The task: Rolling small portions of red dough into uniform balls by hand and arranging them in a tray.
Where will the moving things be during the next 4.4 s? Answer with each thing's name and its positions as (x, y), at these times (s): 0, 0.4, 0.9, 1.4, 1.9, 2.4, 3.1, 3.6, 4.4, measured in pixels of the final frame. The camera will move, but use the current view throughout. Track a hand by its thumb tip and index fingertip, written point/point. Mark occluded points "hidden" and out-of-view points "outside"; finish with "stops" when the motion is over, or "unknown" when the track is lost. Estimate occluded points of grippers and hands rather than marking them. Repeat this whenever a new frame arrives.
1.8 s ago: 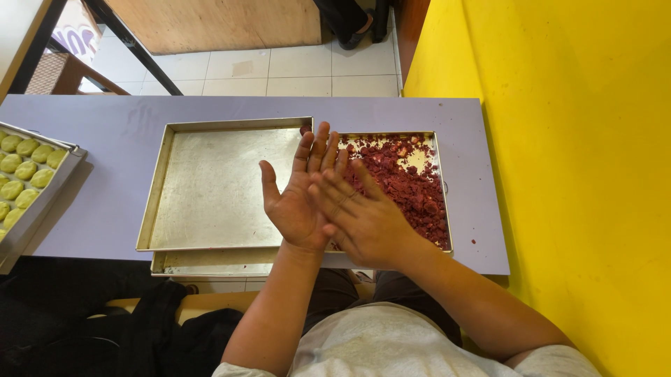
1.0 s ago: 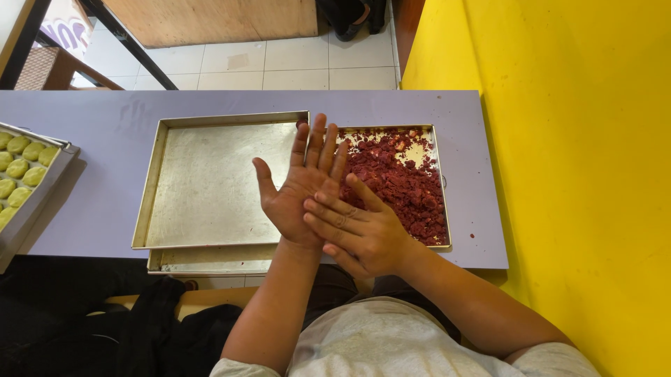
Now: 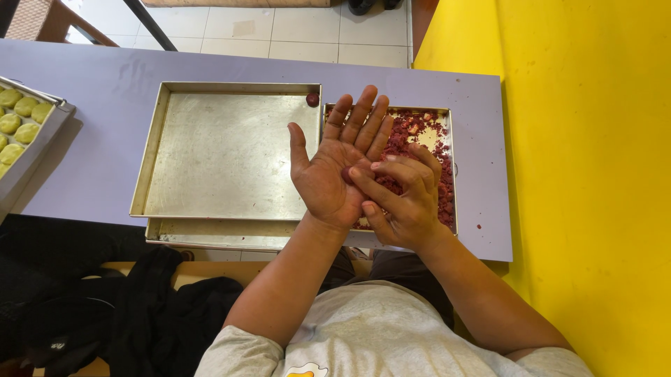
small red dough ball: (349, 175) (352, 176) (346, 178) (340, 190) (334, 201) (338, 201) (356, 194) (358, 192) (300, 99)
left hand: (287, 126)/(348, 98) (298, 126)/(355, 102) (289, 129)/(347, 102) (283, 151)/(334, 127) (268, 142)/(315, 110) (276, 136)/(331, 107) (322, 161)/(350, 150) (360, 193)/(356, 179) (297, 96)/(294, 93)
right hand: (367, 205)/(355, 173) (370, 206)/(356, 176) (361, 219)/(346, 177) (347, 218)/(332, 186) (349, 206)/(344, 201) (340, 209)/(345, 191) (343, 205)/(359, 183) (347, 197)/(364, 184) (466, 182)/(480, 171)

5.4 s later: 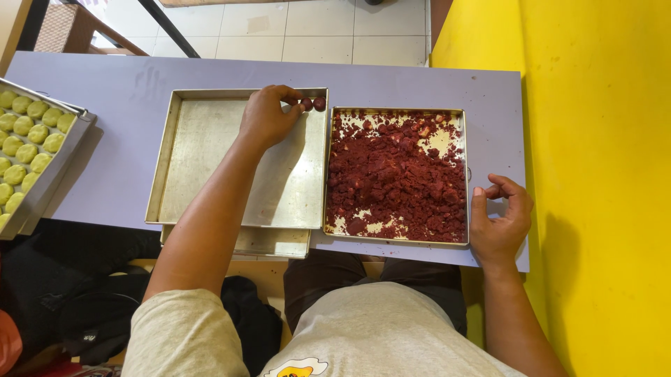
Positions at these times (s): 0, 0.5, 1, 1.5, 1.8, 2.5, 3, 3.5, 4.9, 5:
left hand: (300, 106)/(299, 97) (308, 170)/(308, 164) (336, 301)/(311, 309) (298, 267)/(292, 284) outside (364, 336)/(357, 376) (368, 307)/(345, 320) (371, 282)/(370, 322) (368, 272)/(373, 308) (369, 273)/(373, 309)
right hand: (479, 189)/(491, 179) (452, 178)/(455, 169) (411, 194)/(411, 163) (427, 204)/(426, 175) (427, 200)/(424, 174) (483, 188)/(487, 171) (503, 189)/(506, 175) (411, 190)/(423, 149) (443, 182)/(443, 179) (444, 182)/(444, 179)

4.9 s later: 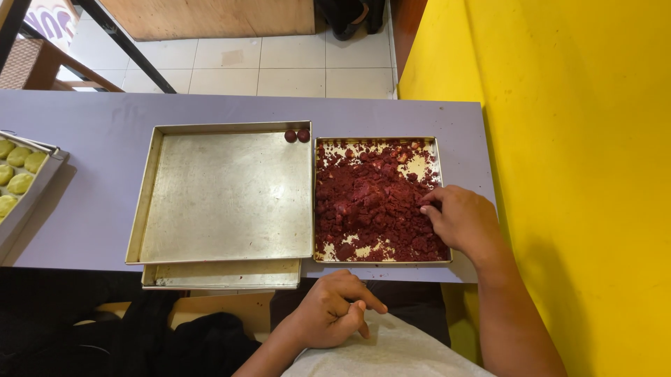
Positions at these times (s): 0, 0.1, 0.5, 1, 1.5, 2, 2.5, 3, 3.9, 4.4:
small red dough ball: hidden hidden hidden hidden (418, 186) (406, 179) (411, 180) (417, 181) hidden hidden
left hand: (364, 300)/(371, 336) (364, 301)/(371, 338) (365, 303)/(373, 338) (372, 292)/(375, 324) (384, 212)/(398, 241) (384, 201)/(400, 215) (383, 204)/(398, 221) (391, 194)/(401, 184) (352, 157)/(377, 172) (352, 158)/(389, 155)
right hand: (424, 208)/(423, 204) (425, 207)/(425, 204) (417, 196)/(412, 191) (418, 203)/(417, 191) (418, 190)/(416, 181) (410, 180)/(409, 173) (408, 189)/(405, 180) (416, 186)/(415, 174) (426, 194)/(425, 185) (397, 212)/(390, 191)

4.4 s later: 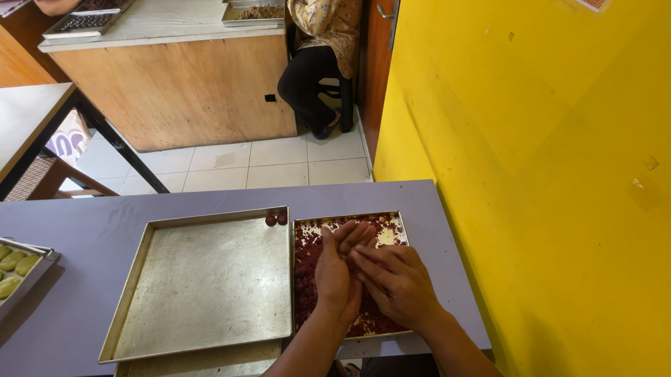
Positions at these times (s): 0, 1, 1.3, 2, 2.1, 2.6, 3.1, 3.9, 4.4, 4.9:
left hand: (322, 230)/(354, 225) (327, 229)/(354, 225) (347, 248)/(356, 230) (324, 273)/(305, 248) (327, 260)/(304, 241) (327, 288)/(299, 250) (327, 276)/(309, 236) (330, 269)/(337, 234) (338, 268)/(379, 246) (317, 255)/(358, 230)
right hand: (364, 273)/(354, 254) (363, 289)/(345, 275) (351, 272)/(341, 241) (326, 286)/(295, 252) (323, 284)/(293, 250) (314, 294)/(288, 254) (312, 306)/(284, 263) (322, 323)/(291, 274) (310, 312)/(285, 258) (311, 292)/(293, 231)

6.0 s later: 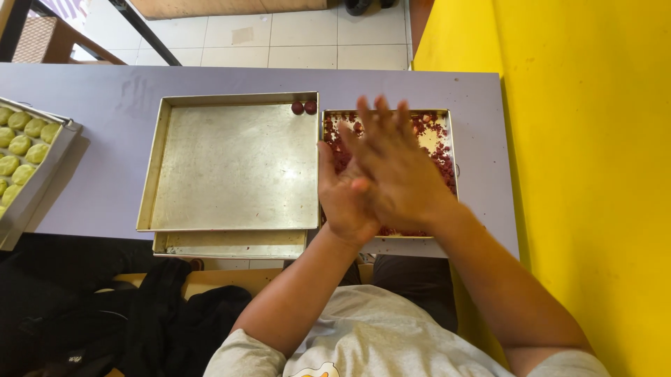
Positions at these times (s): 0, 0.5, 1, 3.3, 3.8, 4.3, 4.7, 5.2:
small red dough ball: hidden (370, 185) (371, 180) hidden (392, 173) (406, 177) (413, 179) (395, 164)
left hand: (317, 141)/(378, 110) (321, 144)/(363, 125) (315, 136)/(372, 113) (383, 165)/(386, 151) (394, 184)/(389, 165) (408, 190)/(411, 167) (409, 186)/(405, 171) (395, 171)/(393, 147)
right hand: (351, 183)/(341, 123) (400, 175)/(378, 113) (373, 187)/(369, 169) unknown

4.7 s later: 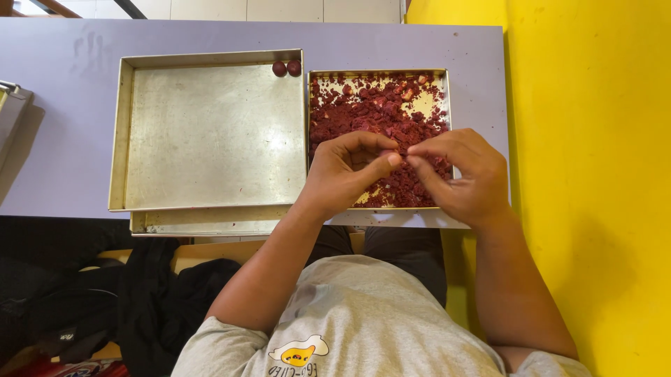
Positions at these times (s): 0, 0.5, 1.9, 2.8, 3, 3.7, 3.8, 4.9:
small red dough ball: (403, 155) (383, 138) (343, 169) hidden hidden hidden (332, 148) hidden
left hand: (398, 162)/(395, 145) (383, 145)/(381, 118) (288, 107)/(347, 85) (343, 128)/(392, 111) (343, 139)/(402, 124) (293, 107)/(335, 92) (283, 102)/(324, 86) (280, 103)/(347, 72)
right hand: (408, 155)/(410, 151) (403, 145)/(398, 128) (357, 202)/(341, 163) (320, 227)/(282, 176) (315, 232)/(276, 169) (341, 195)/(325, 141) (346, 194)/(333, 143) (354, 196)/(335, 157)

